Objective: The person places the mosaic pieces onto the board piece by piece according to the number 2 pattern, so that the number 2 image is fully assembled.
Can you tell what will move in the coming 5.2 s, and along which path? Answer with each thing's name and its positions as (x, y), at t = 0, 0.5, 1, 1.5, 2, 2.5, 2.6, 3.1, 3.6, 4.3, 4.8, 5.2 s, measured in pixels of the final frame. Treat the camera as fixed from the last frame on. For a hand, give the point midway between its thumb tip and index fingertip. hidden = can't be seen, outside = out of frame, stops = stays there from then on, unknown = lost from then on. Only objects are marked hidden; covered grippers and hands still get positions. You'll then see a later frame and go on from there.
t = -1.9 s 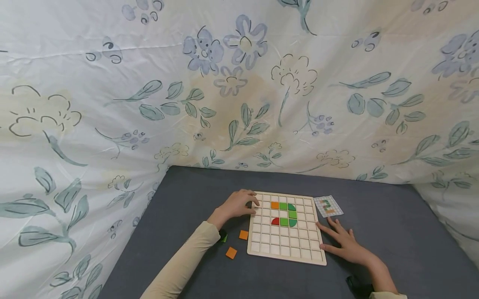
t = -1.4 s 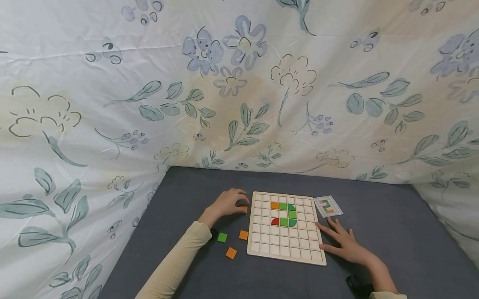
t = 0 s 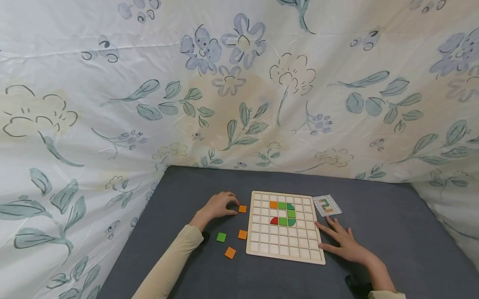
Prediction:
green square tile: (222, 237) (222, 237) (222, 237) (222, 237) (222, 237) (224, 235) (225, 234) (232, 231) (240, 231) (253, 229) (262, 229) (268, 229)
left hand: (239, 211) (232, 218) (227, 227) (224, 235) (222, 239) (224, 238) (225, 237) (232, 235) (240, 235) (253, 233) (262, 233) (267, 232)

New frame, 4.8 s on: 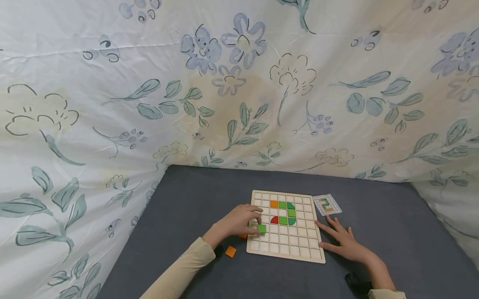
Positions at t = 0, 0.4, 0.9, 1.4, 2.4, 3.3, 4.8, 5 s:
green square tile: (262, 228) (268, 228) (273, 229) stops
left hand: (262, 232) (267, 232) (272, 232) (274, 232) (271, 225) (252, 215) (245, 211) (246, 211)

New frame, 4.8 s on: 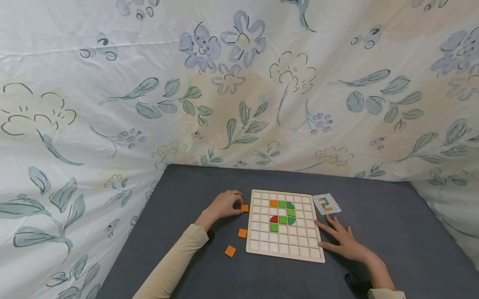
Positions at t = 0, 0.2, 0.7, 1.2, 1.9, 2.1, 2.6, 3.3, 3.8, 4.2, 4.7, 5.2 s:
orange square tile: (245, 208) (246, 208) (250, 213) (254, 217) (261, 223) (262, 226) (268, 231) (274, 236) stops
left hand: (244, 210) (246, 211) (250, 214) (254, 219) (261, 226) (262, 229) (267, 234) (273, 239) (274, 240) (270, 237) (261, 231) (251, 231)

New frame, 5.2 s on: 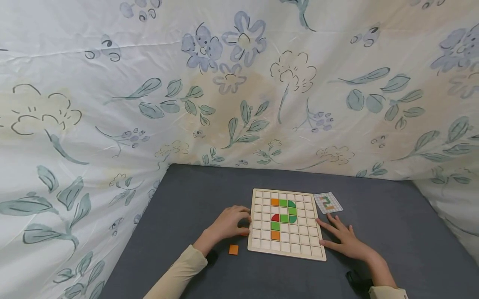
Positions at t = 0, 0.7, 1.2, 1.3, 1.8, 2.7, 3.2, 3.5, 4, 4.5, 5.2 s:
orange square tile: (244, 234) (244, 234) (244, 231) (244, 232) (244, 232) (253, 229) (265, 233) (270, 235) (278, 235) (283, 236) (285, 237)
left hand: (252, 229) (244, 233) (243, 234) (243, 234) (243, 233) (252, 232) (263, 235) (270, 236) (277, 236) (283, 237) (284, 238)

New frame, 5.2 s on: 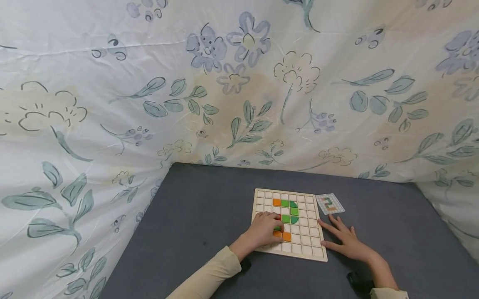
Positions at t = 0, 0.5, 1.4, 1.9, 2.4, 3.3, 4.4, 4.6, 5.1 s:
orange square tile: (235, 249) (235, 249) (235, 249) (235, 249) (235, 249) (235, 249) (235, 249) (237, 247) (244, 244)
left hand: (286, 239) (286, 238) (274, 236) (263, 235) (253, 236) (242, 243) (235, 252) (236, 250) (244, 248)

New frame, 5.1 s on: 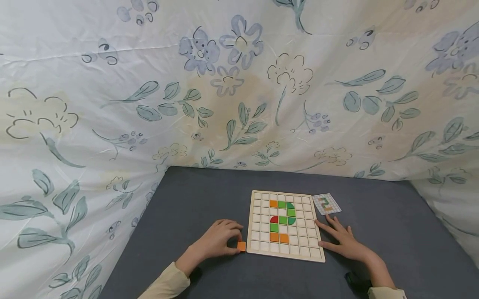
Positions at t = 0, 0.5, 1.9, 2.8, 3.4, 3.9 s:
orange square tile: (242, 247) (249, 244) (275, 242) (287, 239) (292, 240) hidden
left hand: (242, 250) (249, 247) (275, 245) (288, 242) (294, 242) unknown

